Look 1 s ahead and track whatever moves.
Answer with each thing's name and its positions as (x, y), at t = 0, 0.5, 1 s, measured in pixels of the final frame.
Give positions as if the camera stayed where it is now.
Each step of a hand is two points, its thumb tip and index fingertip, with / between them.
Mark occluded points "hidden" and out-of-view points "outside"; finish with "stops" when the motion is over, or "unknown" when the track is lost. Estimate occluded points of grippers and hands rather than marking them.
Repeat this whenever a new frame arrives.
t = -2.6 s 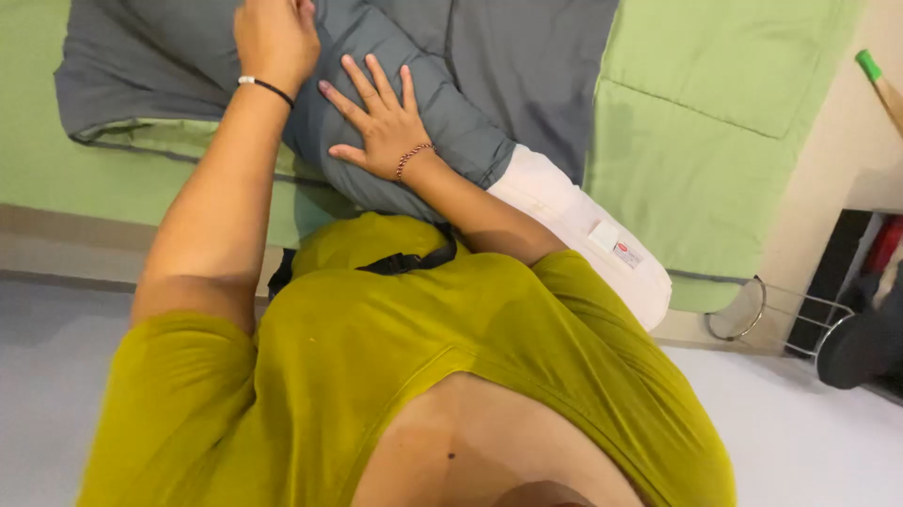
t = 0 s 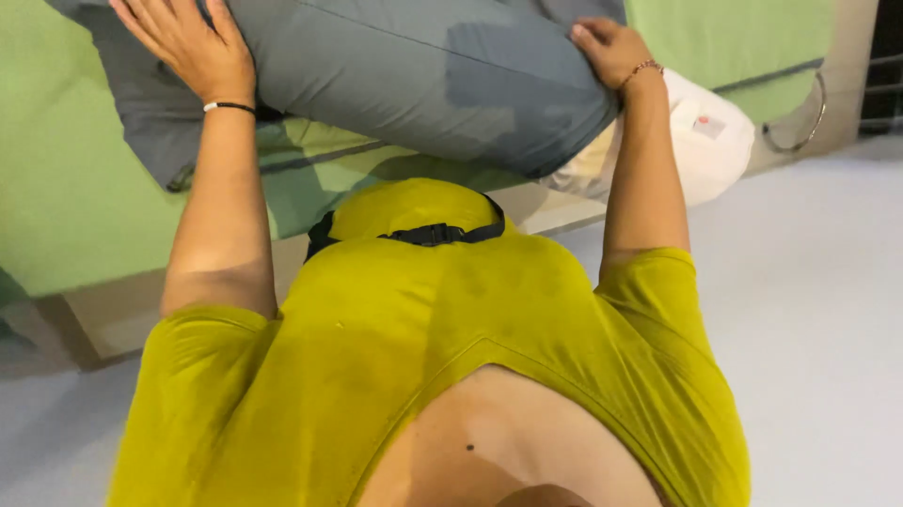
white bolster pillow in grey cover: (416, 77) (380, 54) (336, 37)
right hand: (580, 27)/(589, 22) (527, 71)/(568, 68) (353, 88)/(314, 17)

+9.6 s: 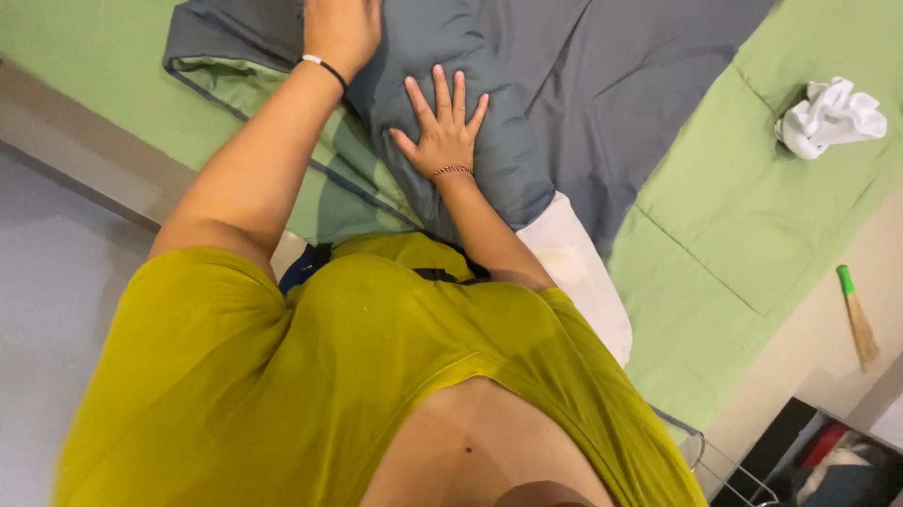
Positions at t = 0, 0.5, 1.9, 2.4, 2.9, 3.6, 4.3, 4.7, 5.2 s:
white bolster pillow in grey cover: (437, 99) (442, 102) (438, 120) (442, 113) (450, 108) (434, 86) (509, 134) (496, 133) (483, 110)
left hand: outside (368, 53)/(360, 50) outside outside outside (336, 43)/outside unknown
right hand: (394, 132)/(410, 78) (399, 125)/(423, 73) (525, 187)/(526, 207) (563, 228)/(560, 239) unknown

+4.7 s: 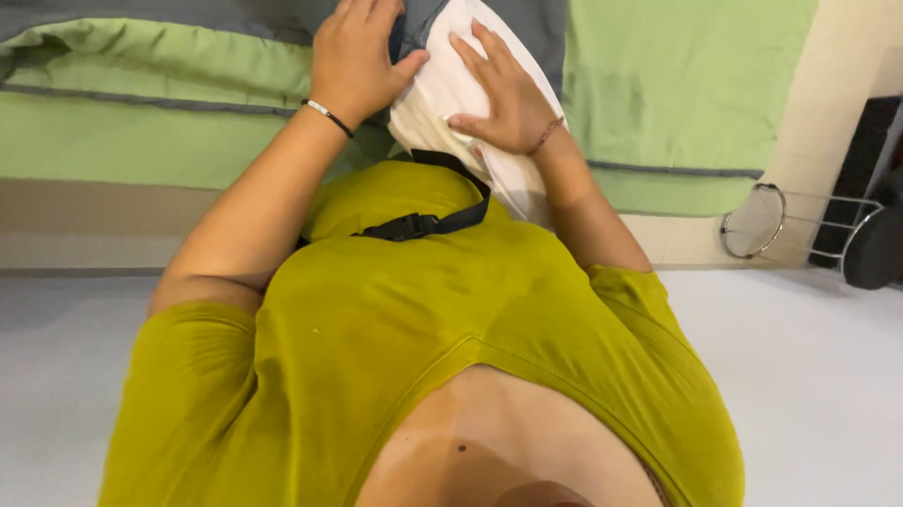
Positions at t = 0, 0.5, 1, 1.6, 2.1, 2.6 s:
white bolster pillow in grey cover: (430, 35) (409, 11) outside outside outside outside
left hand: (417, 51)/(398, 12) (443, 76)/(442, 70) unknown
right hand: (459, 118)/(460, 45) (441, 107)/(446, 55) (488, 130)/(483, 70) outside outside outside

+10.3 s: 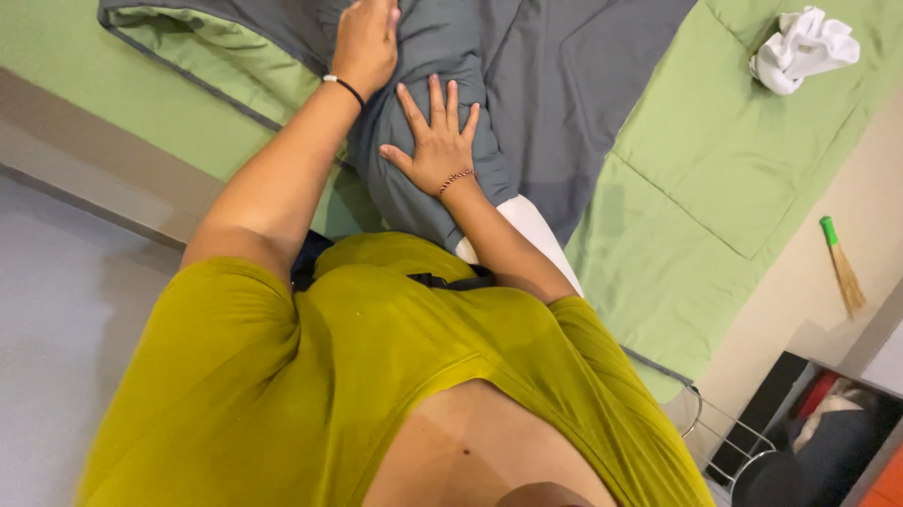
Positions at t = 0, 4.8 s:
white bolster pillow in grey cover: (430, 106) (488, 159)
right hand: (381, 151)/(402, 87) (443, 153)/(445, 102)

